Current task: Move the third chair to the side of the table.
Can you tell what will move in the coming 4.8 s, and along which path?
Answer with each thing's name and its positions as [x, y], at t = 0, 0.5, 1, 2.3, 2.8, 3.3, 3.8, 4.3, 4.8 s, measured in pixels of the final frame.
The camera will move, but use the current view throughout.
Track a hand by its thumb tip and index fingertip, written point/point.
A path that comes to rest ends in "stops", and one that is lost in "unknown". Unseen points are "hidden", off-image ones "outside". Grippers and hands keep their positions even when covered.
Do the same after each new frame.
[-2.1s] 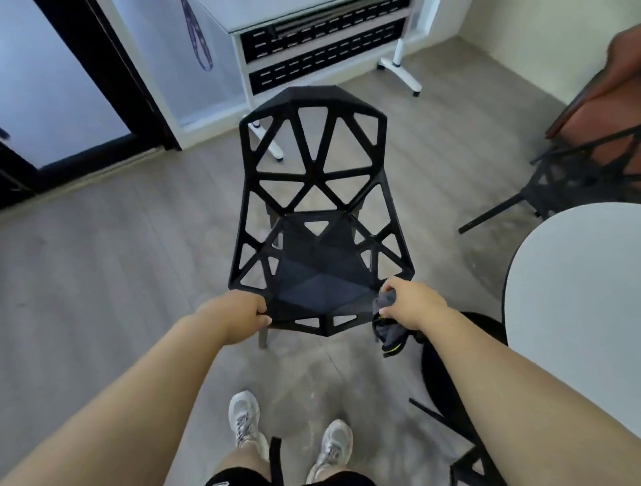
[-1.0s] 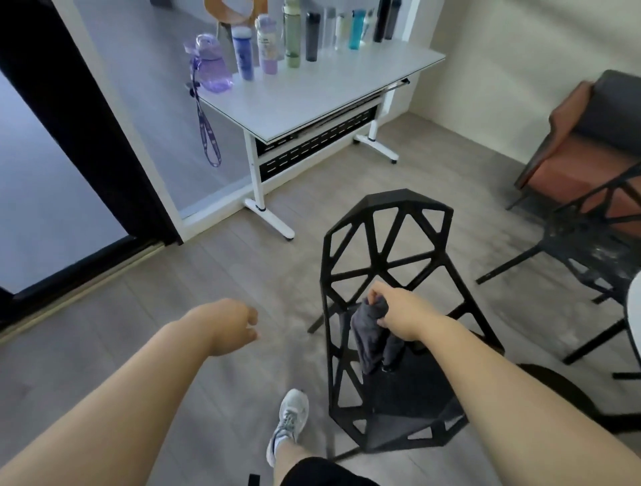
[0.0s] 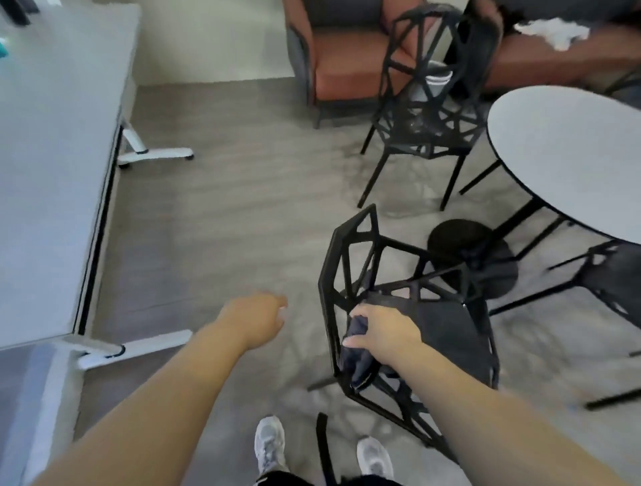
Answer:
black lattice chair: [406, 331] [402, 334] [392, 324] [448, 307] [447, 295] stops
dark gray cleaning cloth: [358, 356] [336, 355] [341, 372] [535, 335] [448, 246] [409, 179] [412, 99] [409, 32] [421, 19]
left hand: [284, 308]/[287, 300] [321, 251]/[347, 243] [316, 262]/[332, 260] [439, 276]/[435, 270] [374, 199]/[371, 198] [347, 140]/[345, 141] [359, 75]/[357, 78] [404, 36]/[404, 33] [417, 9]/[412, 12]
right hand: [342, 338]/[351, 320] [323, 336]/[334, 310] [327, 355]/[325, 333] [545, 331]/[512, 311] [456, 237]/[445, 225] [416, 172]/[423, 162] [418, 96]/[422, 91] [416, 31]/[426, 16] [431, 19]/[442, 15]

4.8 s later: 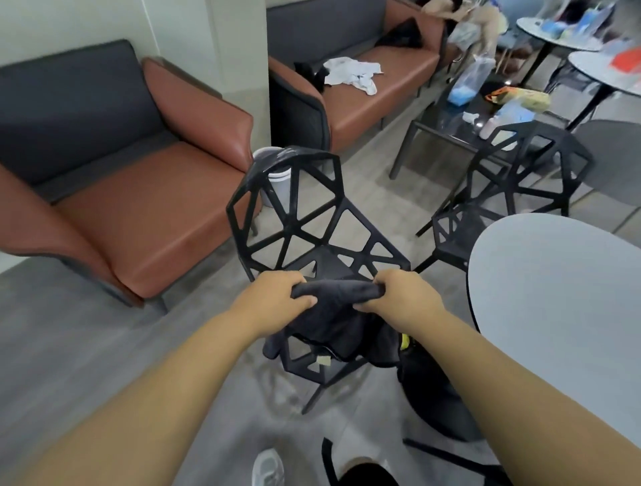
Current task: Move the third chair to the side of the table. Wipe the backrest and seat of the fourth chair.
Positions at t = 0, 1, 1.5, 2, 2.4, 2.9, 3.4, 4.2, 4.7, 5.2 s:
dark gray cleaning cloth: [335, 316] [358, 225] [295, 165] [259, 157] [261, 158] [249, 184] [240, 203] [305, 156] [290, 155] [310, 154]
left hand: [314, 297]/[305, 300] [320, 233]/[318, 241] [240, 197]/[227, 186] [235, 202]/[236, 201] [236, 200]/[236, 201] [232, 206]/[233, 201] [222, 211]/[231, 204] [252, 170]/[253, 167] [252, 173]/[250, 168] [282, 165]/[278, 151]
right hand: [352, 304]/[377, 299] [363, 219]/[359, 210] [294, 155]/[293, 149] [248, 161]/[255, 140] [252, 161]/[259, 142] [255, 194]/[242, 171] [247, 219]/[230, 193] [306, 160]/[309, 138] [294, 166]/[289, 140] [309, 162]/[311, 137]

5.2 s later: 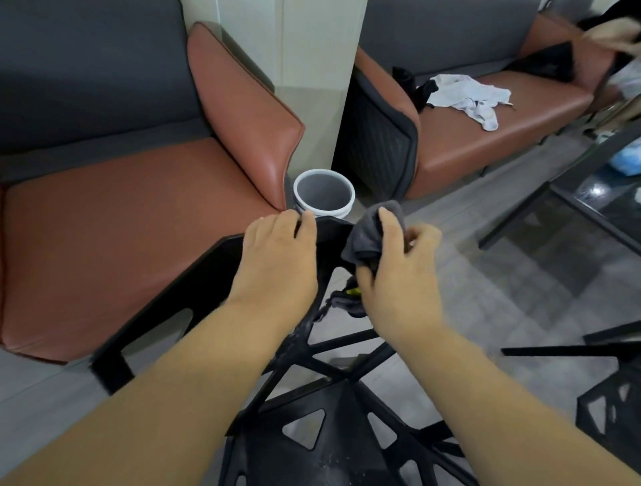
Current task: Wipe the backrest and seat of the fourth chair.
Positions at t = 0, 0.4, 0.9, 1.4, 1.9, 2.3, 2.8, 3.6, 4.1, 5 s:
dark gray cleaning cloth: [369, 246] [420, 279] [412, 295] [392, 300] [337, 311] [346, 312] [301, 321] [262, 332] [263, 356] [173, 391]
left hand: [294, 256]/[298, 221] [301, 245]/[305, 223] [306, 245]/[306, 219] [305, 245]/[309, 218] [214, 295]/[222, 239] [193, 315]/[190, 255] [201, 305]/[193, 248] [141, 347]/[146, 314] [113, 365]/[112, 311] [70, 385]/[93, 352]
right hand: [363, 264]/[385, 208] [417, 288]/[450, 253] [408, 308]/[424, 288] [384, 302]/[400, 283] [341, 338]/[342, 293] [349, 322]/[363, 280] [285, 333]/[295, 312] [276, 356]/[257, 315] [270, 382]/[263, 340] [187, 409]/[185, 346]

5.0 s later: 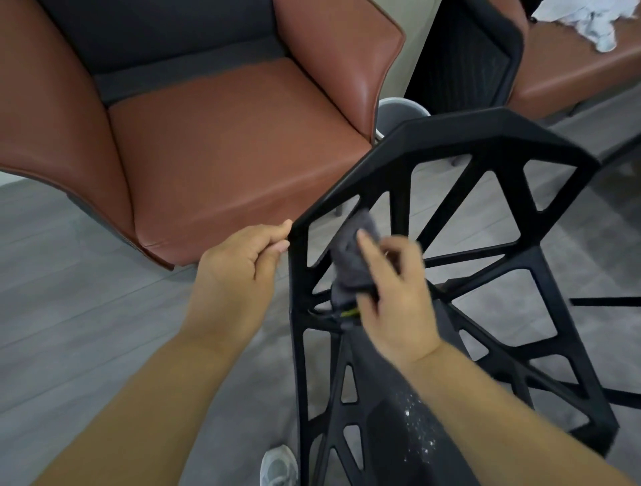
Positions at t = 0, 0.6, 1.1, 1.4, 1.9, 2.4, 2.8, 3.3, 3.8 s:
dark gray cleaning cloth: [351, 261] [315, 332] [360, 287] [321, 291] [310, 272] [352, 259] [302, 263] [307, 277] [387, 238]
left hand: [281, 239]/[294, 216] [275, 262]/[297, 232] [303, 322]/[289, 278] [298, 319]/[284, 283] [283, 289]/[269, 255] [282, 293]/[266, 261] [267, 289]/[255, 255] [256, 287]/[243, 254] [306, 281]/[303, 256]
right hand: [363, 277]/[362, 222] [333, 368]/[312, 318] [368, 305]/[360, 265] [334, 309]/[327, 272] [319, 289]/[303, 257] [357, 271]/[354, 245] [315, 277]/[312, 248] [323, 279]/[299, 260] [396, 251]/[400, 219]

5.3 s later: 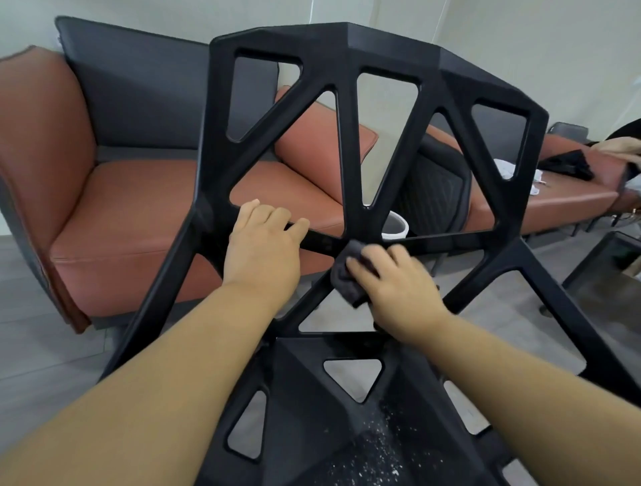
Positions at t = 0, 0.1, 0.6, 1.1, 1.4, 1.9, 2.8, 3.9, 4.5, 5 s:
dark gray cleaning cloth: [352, 274] [374, 211] [356, 268] [419, 248] [482, 246] [488, 265] [353, 249] [311, 314] [225, 196] [246, 301]
left hand: [281, 246]/[294, 222] [274, 255]/[289, 231] [290, 239]/[302, 212] [336, 268]/[333, 225] [338, 280]/[331, 232] [339, 272]/[339, 221] [287, 316]/[293, 289] [179, 267]/[165, 227] [146, 287]/[154, 268] [138, 287]/[145, 299]
right hand: [373, 283]/[357, 258] [388, 226]/[381, 196] [377, 278]/[364, 251] [439, 278]/[432, 235] [489, 261]/[508, 224] [500, 277]/[512, 252] [376, 274]/[361, 236] [311, 322]/[326, 284] [243, 233]/[236, 190] [257, 310]/[242, 267]

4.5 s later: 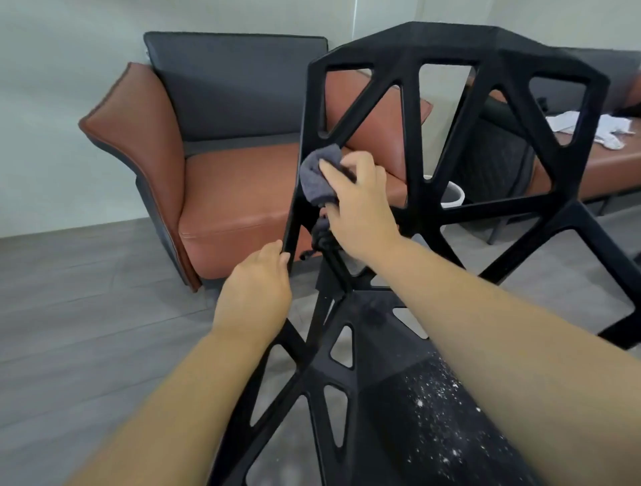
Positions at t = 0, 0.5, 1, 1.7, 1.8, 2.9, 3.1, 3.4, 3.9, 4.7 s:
dark gray cleaning cloth: [320, 180] [334, 259] [344, 315] [352, 291] [352, 292] [347, 326] [340, 328] [339, 346] [347, 422] [302, 403]
left hand: [283, 246]/[280, 235] [279, 246]/[277, 255] [280, 271]/[280, 282] [301, 272]/[298, 300] [302, 270]/[296, 302] [293, 294]/[292, 332] [293, 294]/[288, 333] [292, 293]/[296, 328] [284, 326]/[280, 363] [264, 354]/[268, 401]
right hand: [335, 207]/[327, 175] [343, 266]/[328, 234] [339, 305]/[353, 294] [352, 283]/[366, 276] [352, 287]/[365, 281] [350, 320]/[352, 308] [342, 317]/[344, 314] [337, 338]/[337, 329] [341, 432]/[338, 394] [307, 431]/[292, 409]

